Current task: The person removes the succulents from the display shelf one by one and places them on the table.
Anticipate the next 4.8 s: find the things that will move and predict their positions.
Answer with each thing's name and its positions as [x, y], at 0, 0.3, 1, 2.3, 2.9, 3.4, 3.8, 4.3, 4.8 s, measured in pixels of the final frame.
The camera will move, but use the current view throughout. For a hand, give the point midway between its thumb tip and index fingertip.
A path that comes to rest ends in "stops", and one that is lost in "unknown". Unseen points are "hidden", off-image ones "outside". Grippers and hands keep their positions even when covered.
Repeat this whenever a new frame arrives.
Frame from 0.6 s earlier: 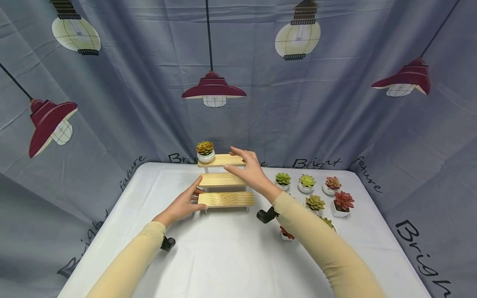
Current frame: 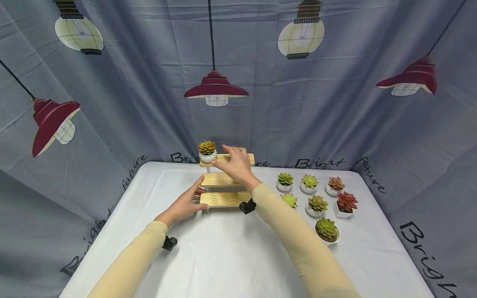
yellow-green succulent in white pot: [208, 151] [208, 151] [208, 150] [214, 146] [249, 153] [289, 168] [325, 184] [356, 208] [362, 230]
right hand: [222, 153] [219, 153] [215, 153] [220, 150] [256, 156] [298, 169] [332, 186] [366, 213] [372, 233]

